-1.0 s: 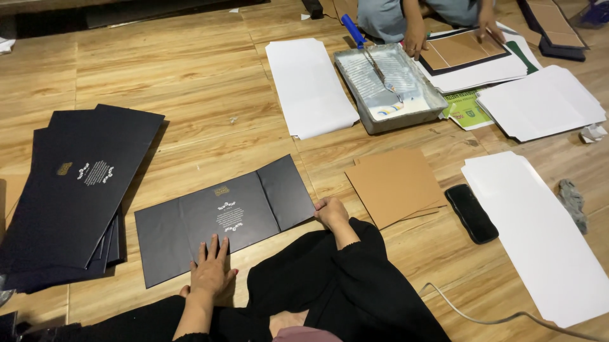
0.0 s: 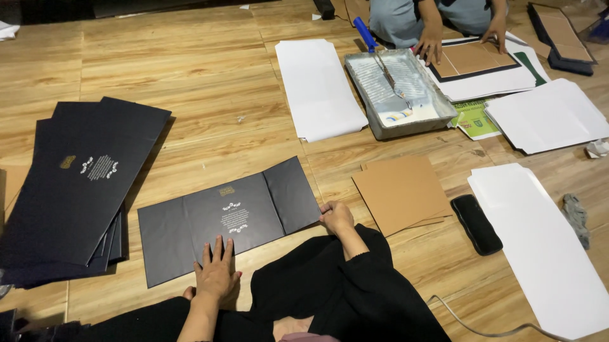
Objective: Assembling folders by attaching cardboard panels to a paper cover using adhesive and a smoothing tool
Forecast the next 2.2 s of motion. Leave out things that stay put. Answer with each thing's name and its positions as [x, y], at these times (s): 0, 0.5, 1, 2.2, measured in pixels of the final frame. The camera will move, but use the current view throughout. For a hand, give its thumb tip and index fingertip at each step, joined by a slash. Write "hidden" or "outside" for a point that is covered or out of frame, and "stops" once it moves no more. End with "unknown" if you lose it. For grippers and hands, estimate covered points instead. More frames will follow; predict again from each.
small green smoothing tool: hidden hidden [326, 192] [357, 200]
left hand: [239, 273]/[229, 240] [249, 259]/[235, 234] [256, 224]/[244, 202] [234, 211]/[207, 191]
right hand: [324, 217]/[321, 213] [325, 199]/[321, 193] [321, 193]/[324, 187] [320, 205]/[323, 201]

